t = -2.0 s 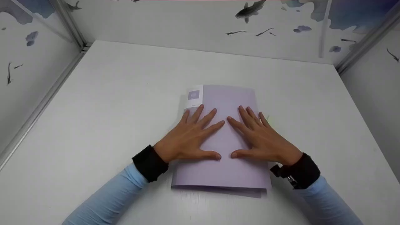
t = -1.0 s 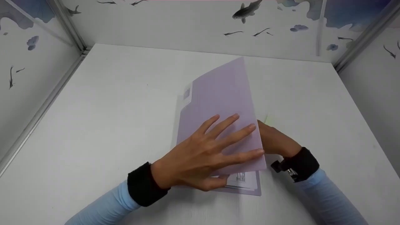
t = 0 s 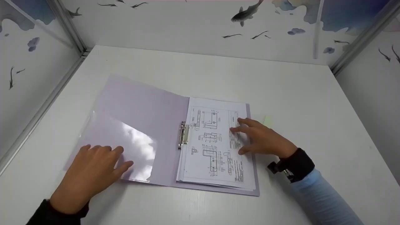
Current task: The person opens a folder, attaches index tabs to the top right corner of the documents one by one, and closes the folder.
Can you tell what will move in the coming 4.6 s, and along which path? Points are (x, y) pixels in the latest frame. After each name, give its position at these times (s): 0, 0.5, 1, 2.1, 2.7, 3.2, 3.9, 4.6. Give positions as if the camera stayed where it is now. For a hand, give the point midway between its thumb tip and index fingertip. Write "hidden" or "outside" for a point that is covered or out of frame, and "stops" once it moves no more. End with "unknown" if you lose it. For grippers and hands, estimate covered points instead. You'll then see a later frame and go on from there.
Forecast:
green index tab pad: (267, 121) (267, 121) (266, 126) (261, 133) (261, 133) (263, 130) (265, 129) (260, 135)
green index tab: hidden hidden hidden hidden hidden (266, 127) (276, 120) (247, 106)
left hand: (129, 160) (149, 148) (187, 137) (246, 148) (259, 148) (261, 149) (261, 151) (240, 148)
right hand: (238, 143) (238, 143) (266, 124) (266, 132) (266, 131) (269, 124) (278, 117) (250, 105)

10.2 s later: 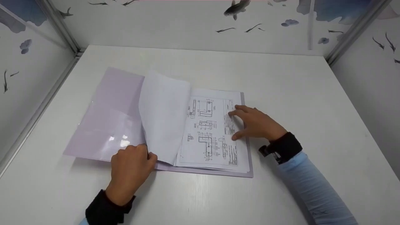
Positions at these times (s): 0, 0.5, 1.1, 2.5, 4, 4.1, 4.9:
green index tab: (151, 67) (138, 72) (134, 72) stops
green index tab: hidden hidden hidden (264, 121) (264, 110) (260, 107) (239, 93)
technical drawing sheet: (164, 117) (154, 119) (153, 120) (150, 116) stops
left hand: (148, 160) (152, 162) (185, 143) (255, 143) (257, 144) (252, 145) (235, 153)
right hand: (233, 128) (233, 127) (234, 127) (266, 117) (268, 106) (264, 104) (240, 92)

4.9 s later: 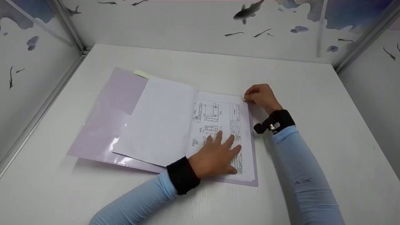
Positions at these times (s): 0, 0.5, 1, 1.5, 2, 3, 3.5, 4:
technical drawing sheet: (221, 135) (221, 135) (221, 135) (221, 135) (221, 135) (217, 129) (216, 123) (192, 111)
left hand: (240, 160) (240, 160) (241, 160) (240, 160) (238, 156) (218, 163) (210, 153) (178, 152)
right hand: (247, 97) (246, 99) (247, 99) (249, 99) (249, 102) (236, 144) (256, 123) (239, 139)

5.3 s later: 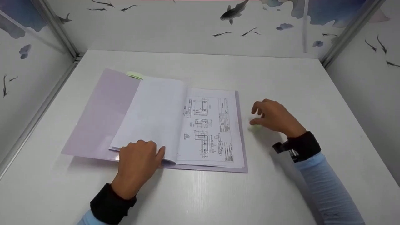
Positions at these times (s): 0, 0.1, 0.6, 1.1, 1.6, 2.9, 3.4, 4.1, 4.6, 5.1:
green index tab: hidden hidden hidden (263, 123) (266, 118) (274, 113) (246, 105) (233, 94) stops
technical drawing sheet: (152, 119) (152, 120) (144, 111) stops
left hand: (161, 154) (171, 151) (239, 148) (254, 142) (254, 142) (241, 140) (230, 148) stops
right hand: (253, 122) (257, 123) (259, 125) (265, 121) (265, 122) (274, 112) (247, 104) (234, 92) stops

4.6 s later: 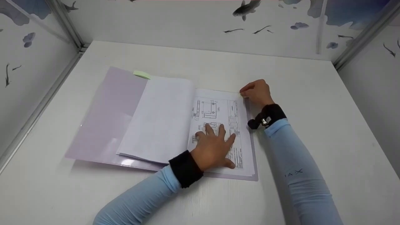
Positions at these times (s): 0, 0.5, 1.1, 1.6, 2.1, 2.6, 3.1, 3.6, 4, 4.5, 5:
green index tab pad: (278, 133) (278, 133) (278, 133) (278, 133) (278, 133) (278, 133) (278, 133) (278, 133) (278, 133) (272, 134) (268, 135)
green index tab: (242, 94) (241, 96) (246, 94) (249, 95) (252, 93) (252, 93) (250, 89) (187, 35) (154, 48) (147, 69) (148, 70)
technical drawing sheet: (219, 132) (219, 132) (219, 132) (219, 132) (219, 132) (219, 124) (216, 116) (187, 105) (173, 113) (159, 117) (159, 115)
left hand: (237, 151) (237, 151) (237, 152) (237, 152) (236, 148) (229, 154) (202, 145) (169, 148) (154, 151) (158, 154) (203, 152)
right hand: (244, 93) (243, 94) (246, 95) (253, 91) (238, 143) (235, 142) (243, 115) (235, 143) (235, 143) (237, 141) (269, 128)

